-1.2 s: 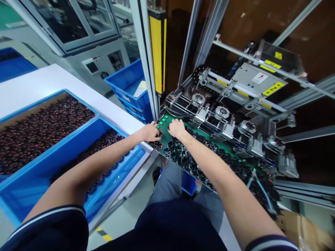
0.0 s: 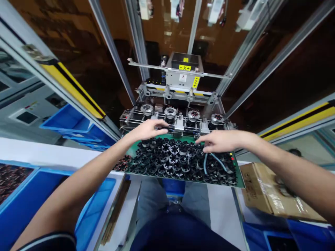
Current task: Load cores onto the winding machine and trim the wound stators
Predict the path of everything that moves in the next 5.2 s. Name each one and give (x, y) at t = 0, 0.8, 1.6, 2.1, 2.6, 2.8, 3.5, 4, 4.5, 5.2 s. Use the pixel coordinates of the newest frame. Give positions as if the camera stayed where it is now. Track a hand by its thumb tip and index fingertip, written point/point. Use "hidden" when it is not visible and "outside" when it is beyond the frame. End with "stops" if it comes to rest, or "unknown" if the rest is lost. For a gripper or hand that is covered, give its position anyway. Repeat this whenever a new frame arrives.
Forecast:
copper-wound stator: (194, 114) (195, 115) (126, 141) (119, 156) (117, 155) (118, 157) hidden hidden hidden hidden
copper-wound stator: (217, 119) (217, 118) (168, 130) (128, 140) (122, 153) (124, 154) hidden hidden hidden hidden
unwound steel and black stator core: hidden hidden hidden hidden hidden hidden (165, 124) (183, 118) (181, 126) (182, 149)
unwound steel and black stator core: hidden hidden hidden hidden hidden hidden (141, 125) (149, 116) (149, 119) (162, 143)
left hand: (169, 130)/(168, 127) (203, 117)/(194, 112) (134, 142)/(129, 146) (121, 153)/(124, 152) (117, 151)/(122, 151) (117, 147)/(121, 145) (145, 128)/(142, 122) (157, 120)/(152, 114) (154, 120)/(151, 114) (165, 144)/(170, 137)
right hand: (204, 148)/(195, 143) (217, 126)/(217, 125) unknown

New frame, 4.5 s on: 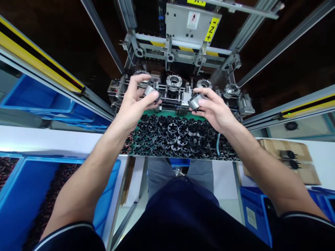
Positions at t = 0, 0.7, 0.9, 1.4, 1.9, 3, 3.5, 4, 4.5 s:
unwound steel and black stator core: (197, 102) (213, 139) (210, 139) (198, 117) (190, 106) (186, 93) (178, 69) (176, 77) (174, 79)
unwound steel and black stator core: (151, 93) (181, 131) (179, 132) (174, 117) (165, 105) (150, 91) (111, 116) (122, 128) (123, 128)
left hand: (160, 94)/(152, 84) (191, 134)/(189, 120) (192, 134)/(190, 122) (180, 119)/(180, 112) (172, 105)/(170, 104) (159, 96)/(153, 86) (108, 118)/(111, 110) (116, 132)/(126, 123) (119, 133)/(129, 125)
right hand: (195, 103)/(195, 93) (222, 158)/(208, 126) (223, 152)/(214, 129) (200, 112)/(196, 107) (188, 110)/(188, 100) (180, 101)/(184, 89) (174, 75)/(174, 59) (173, 83)/(173, 71) (173, 84)/(172, 75)

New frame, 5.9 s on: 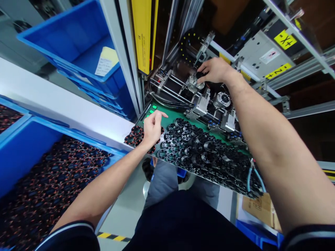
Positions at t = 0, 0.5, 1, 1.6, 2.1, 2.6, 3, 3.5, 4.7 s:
unwound steel and black stator core: hidden (174, 131) (174, 130) (174, 123) (168, 117) (241, 111) (238, 120) (297, 158) (298, 166)
unwound steel and black stator core: hidden hidden hidden (188, 136) (273, 150) (268, 139) (266, 138) (333, 183) (315, 182)
left hand: (161, 109)/(167, 119) (180, 135)/(179, 129) (177, 137)/(177, 135) (178, 128)/(176, 126) (178, 123)/(164, 108) (245, 122)/(245, 111) (244, 128)/(239, 117) (318, 168)/(285, 151) (325, 178)/(291, 162)
right hand: (197, 82)/(198, 72) (198, 82)/(200, 72) (193, 91)/(198, 73) (186, 142)/(188, 140) (267, 158)/(273, 152) (265, 141)/(268, 135) (261, 141)/(265, 135) outside/(324, 176) (321, 188)/(308, 172)

